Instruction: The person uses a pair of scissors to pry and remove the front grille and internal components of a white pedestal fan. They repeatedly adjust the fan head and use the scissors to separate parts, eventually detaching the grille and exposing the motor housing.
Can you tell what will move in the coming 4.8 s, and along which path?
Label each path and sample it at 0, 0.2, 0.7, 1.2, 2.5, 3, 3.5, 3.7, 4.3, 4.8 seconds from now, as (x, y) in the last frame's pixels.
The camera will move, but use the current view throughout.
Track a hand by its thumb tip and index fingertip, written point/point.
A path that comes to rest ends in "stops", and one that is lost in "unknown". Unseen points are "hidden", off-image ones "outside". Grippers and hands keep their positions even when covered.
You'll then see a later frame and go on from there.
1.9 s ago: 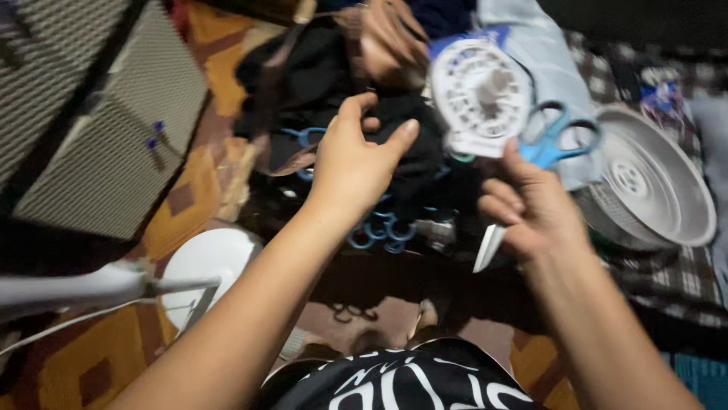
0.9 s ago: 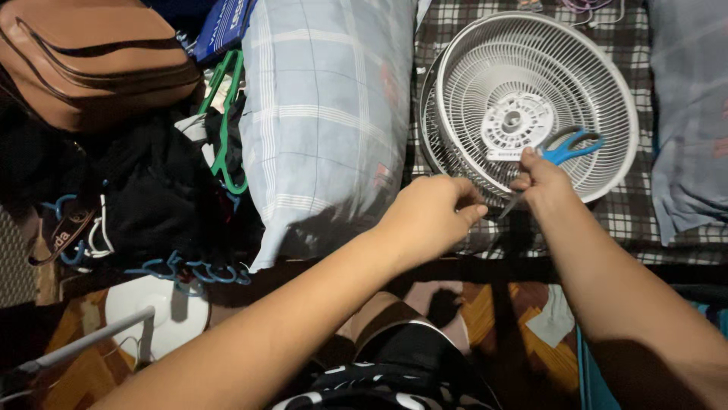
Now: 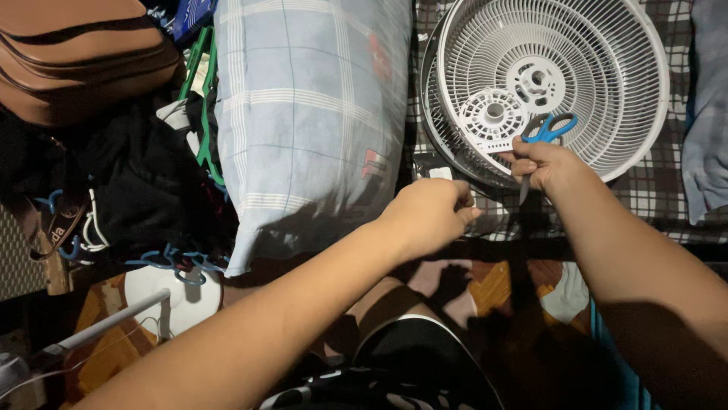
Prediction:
blue-handled scissors: (540, 139) (541, 139) (547, 137) (559, 116) hidden hidden hidden hidden hidden hidden
white pedestal fan: (102, 326) (102, 326) (102, 326) (102, 326) (102, 326) outside outside outside outside outside
left hand: (477, 216)/(461, 208) (473, 216)/(456, 211) (469, 221)/(453, 213) (463, 217)/(447, 209) outside outside outside outside outside outside
right hand: (516, 140)/(515, 142) (515, 145)/(513, 145) (520, 144)/(518, 146) (559, 126)/(553, 122) (63, 188)/(34, 176) outside outside outside outside outside

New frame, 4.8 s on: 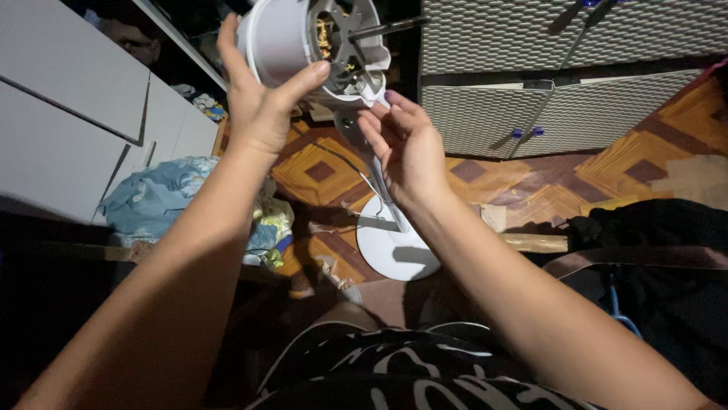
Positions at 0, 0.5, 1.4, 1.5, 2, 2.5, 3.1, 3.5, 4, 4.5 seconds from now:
white pedestal fan: (328, 68) (323, 61) (320, 65) (319, 63) (317, 76) (305, 91) (304, 84) (301, 69) (304, 77) (321, 75)
left hand: (321, 71)/(233, 14) (315, 84)/(222, 8) (322, 83)/(202, 8) (319, 80)/(192, 9) (186, 32)/(239, 29) (207, 39)/(253, 32) (206, 23)/(263, 34) outside/(270, 11) (241, 26)/(301, 22) (255, 32)/(315, 24)
right hand: (396, 109)/(384, 92) (372, 54)/(361, 51) (362, 60)/(357, 64) (364, 62)/(354, 64) (371, 62)/(360, 53) (350, 79)/(407, 60) (305, 123)/(378, 84) (339, 126)/(345, 105) (365, 124)/(359, 104) (357, 98)/(364, 100)

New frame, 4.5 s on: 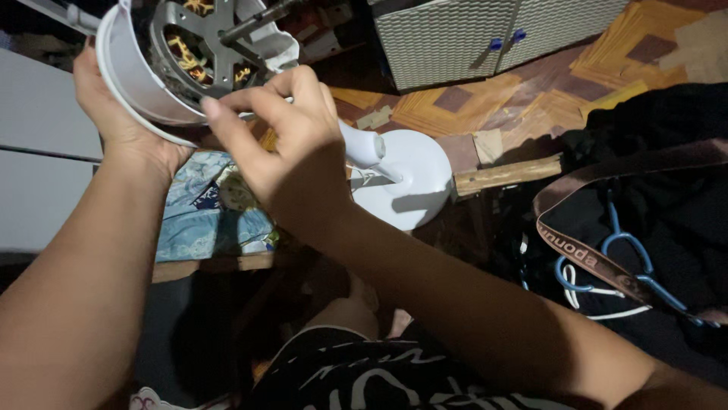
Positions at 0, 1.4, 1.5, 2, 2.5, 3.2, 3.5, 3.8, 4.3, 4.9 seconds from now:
white pedestal fan: (205, 68) (207, 73) (197, 71) (188, 66) (188, 68) (185, 67) (162, 72) (140, 92) (96, 104) (111, 81)
left hand: (90, 44)/(163, 8) (75, 35)/(153, 5) (69, 26)/(151, 8) (41, 28)/(119, 6) (33, 26)/(100, 6) (29, 31)/(101, 9) (30, 35)/(86, 14) (32, 31)/(75, 11) (48, 23)/(86, 0) (31, 46)/(96, 10)
right hand: (211, 114)/(227, 110) (302, 89)/(320, 55) (311, 69)/(314, 42) (290, 72)/(277, 55) (294, 76)/(285, 63) (302, 59)/(301, 49) (193, 109)/(207, 83) (161, 127)/(179, 121) (45, 98)/outside outside

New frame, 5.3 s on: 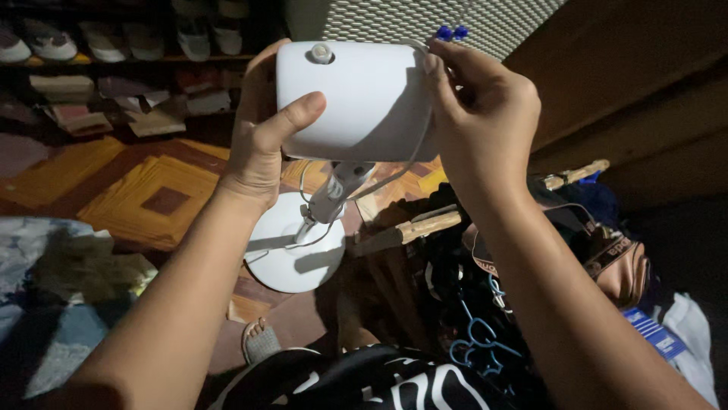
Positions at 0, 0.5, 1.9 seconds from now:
white pedestal fan: (353, 114) (337, 99) (350, 75)
left hand: (317, 106)/(300, 43) (282, 75)/(281, 23) (316, 55)/outside
right hand: (431, 62)/(434, 42) (409, 40)/(414, 25) (432, 33)/(435, 39)

